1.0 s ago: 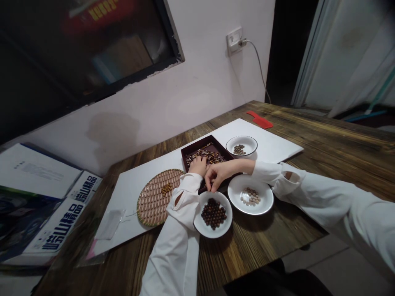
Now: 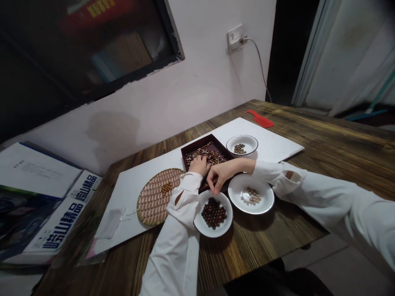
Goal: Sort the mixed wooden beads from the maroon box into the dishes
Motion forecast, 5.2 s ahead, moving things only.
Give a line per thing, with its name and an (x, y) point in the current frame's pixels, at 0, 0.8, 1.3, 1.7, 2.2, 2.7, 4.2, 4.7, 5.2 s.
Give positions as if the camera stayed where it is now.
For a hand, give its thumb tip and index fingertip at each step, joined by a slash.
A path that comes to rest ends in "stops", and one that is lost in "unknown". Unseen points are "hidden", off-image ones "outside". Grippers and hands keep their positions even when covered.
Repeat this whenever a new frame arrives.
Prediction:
right hand: (218, 196)/(214, 194) (217, 196)/(215, 193) (217, 196)/(214, 194) (216, 195)/(214, 193) (212, 192)/(212, 191) (204, 208)/(203, 191) (206, 203)/(203, 189) (209, 212)/(202, 189) (208, 210)/(203, 189)

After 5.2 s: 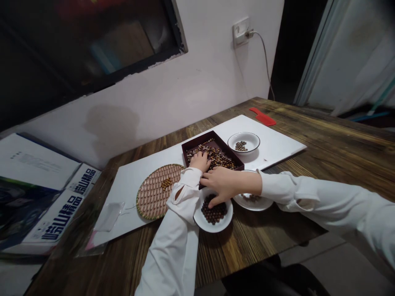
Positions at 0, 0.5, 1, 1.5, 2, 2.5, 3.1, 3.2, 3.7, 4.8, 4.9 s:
right hand: (208, 206)/(203, 185) (207, 204)/(204, 185) (205, 207)/(204, 184) (203, 205)/(203, 184) (204, 204)/(204, 183) (203, 200)/(203, 183) (203, 196)/(203, 183) (201, 195)/(205, 185) (206, 185)/(209, 186) (200, 176)/(202, 180) (200, 174)/(203, 180)

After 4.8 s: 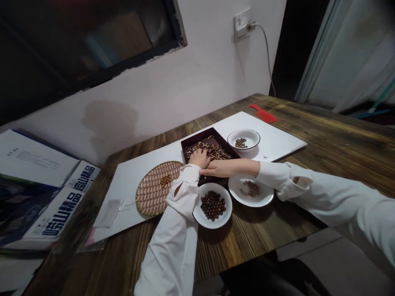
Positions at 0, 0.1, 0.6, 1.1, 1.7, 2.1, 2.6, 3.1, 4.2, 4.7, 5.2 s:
left hand: (210, 157)/(206, 152) (210, 157)/(206, 152) (209, 158)/(206, 152) (207, 159)/(206, 152) (207, 157)/(206, 152) (207, 157)/(206, 152) (210, 163)/(206, 153) (208, 156)/(205, 150) (212, 153)/(211, 151) (211, 142)/(213, 147) (176, 134)/(187, 146)
right hand: (199, 173)/(201, 177) (199, 170)/(202, 177) (199, 165)/(202, 176) (205, 174)/(202, 177) (208, 179)/(201, 177) (207, 177)/(202, 176) (203, 163)/(201, 163) (207, 152)/(204, 148) (209, 155)/(207, 150) (210, 142)/(208, 145) (211, 140)/(207, 146)

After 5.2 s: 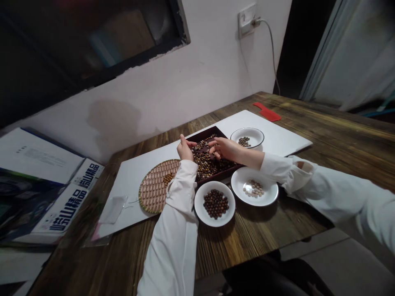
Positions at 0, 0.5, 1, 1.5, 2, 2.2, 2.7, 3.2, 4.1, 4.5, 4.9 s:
left hand: (179, 133)/(189, 144) (177, 135)/(180, 138) (176, 137)/(180, 135) (172, 134)/(183, 132) (172, 135)/(184, 133) (172, 135)/(183, 133) (208, 145)/(210, 146) (210, 149)/(212, 151) (213, 153)/(213, 153) stops
right hand: (214, 139)/(210, 145) (211, 143)/(208, 148) (209, 149)/(206, 152) (208, 152)/(206, 153) (208, 153)/(206, 155) (207, 154)/(206, 155) (208, 156)/(206, 157) (206, 164)/(205, 167) (210, 168)/(209, 175) (211, 171)/(208, 179) (211, 174)/(208, 180)

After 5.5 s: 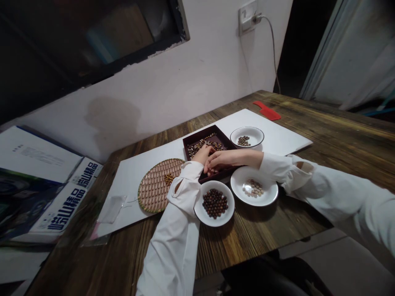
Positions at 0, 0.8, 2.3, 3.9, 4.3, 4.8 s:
right hand: (209, 169)/(204, 174) (207, 163)/(205, 169) (210, 167)/(202, 171) (217, 174)/(203, 177) (216, 175)/(202, 178) (217, 176)/(202, 182)

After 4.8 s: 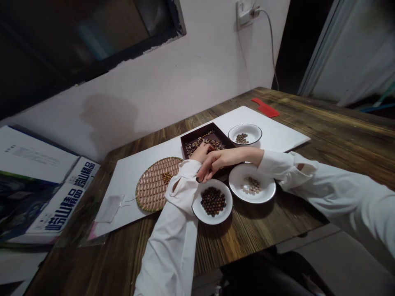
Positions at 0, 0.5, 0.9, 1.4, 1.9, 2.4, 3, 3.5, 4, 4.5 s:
right hand: (215, 174)/(199, 180) (214, 173)/(199, 180) (210, 174)/(199, 181) (206, 172)/(198, 180) (206, 172)/(198, 179) (206, 172)/(198, 178) (205, 166)/(204, 177) (210, 183)/(210, 192) (214, 190)/(212, 195) (212, 188)/(210, 193)

